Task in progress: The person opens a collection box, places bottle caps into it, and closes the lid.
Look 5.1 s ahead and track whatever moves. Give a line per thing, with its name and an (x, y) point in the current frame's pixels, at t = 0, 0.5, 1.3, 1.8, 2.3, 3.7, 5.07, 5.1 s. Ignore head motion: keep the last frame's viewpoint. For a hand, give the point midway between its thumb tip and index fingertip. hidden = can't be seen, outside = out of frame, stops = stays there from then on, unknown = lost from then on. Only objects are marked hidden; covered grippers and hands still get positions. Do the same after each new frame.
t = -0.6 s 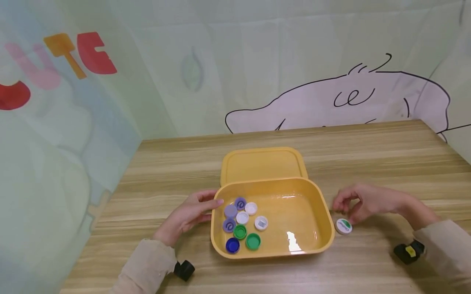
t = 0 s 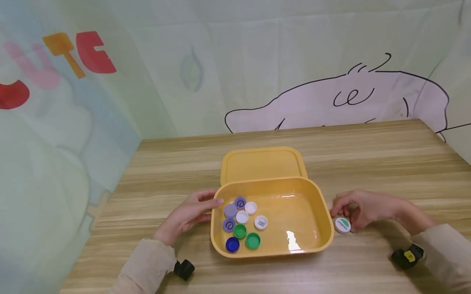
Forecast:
white bottle cap with green logo: (342, 225) (342, 223) (339, 196) (331, 186) (307, 178) (270, 187) (259, 210) (259, 211)
right hand: (331, 224) (332, 224) (329, 199) (322, 188) (299, 182) (263, 189) (253, 211) (253, 212)

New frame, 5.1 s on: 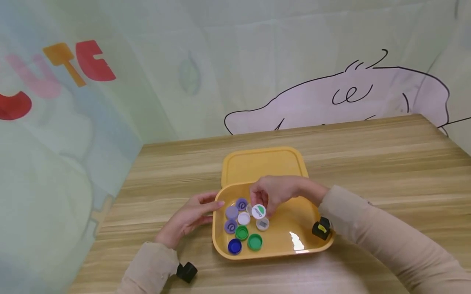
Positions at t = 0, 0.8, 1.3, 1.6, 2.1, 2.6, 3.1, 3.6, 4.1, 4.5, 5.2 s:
white bottle cap with green logo: (259, 212) (274, 228) (277, 234) stops
left hand: (216, 198) (217, 199) (217, 198) (217, 198) (217, 198) (218, 197) (215, 193) (211, 185) (212, 179) (217, 180) (216, 178)
right hand: (253, 213) (269, 228) (267, 229) (265, 228) (260, 218) (266, 196) (287, 169) (298, 163) (295, 163) (292, 163) (293, 158)

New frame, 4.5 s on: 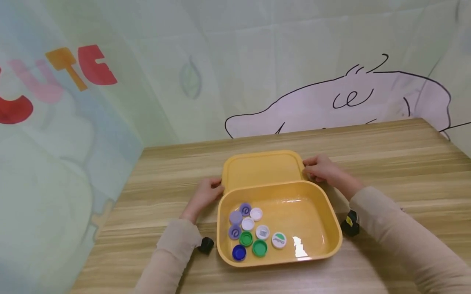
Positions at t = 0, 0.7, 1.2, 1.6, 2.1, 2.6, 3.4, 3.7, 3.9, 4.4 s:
yellow plastic box lid: (263, 171) (264, 167) (262, 156) (258, 146) (263, 158) (268, 173) (276, 196) (277, 202) (276, 206) (278, 213)
left hand: (217, 183) (216, 182) (211, 169) (203, 160) (205, 167) (208, 176) (215, 192) (216, 194) (216, 196) (215, 202)
right hand: (293, 166) (294, 161) (292, 151) (293, 138) (297, 146) (299, 158) (306, 176) (305, 180) (305, 182) (306, 186)

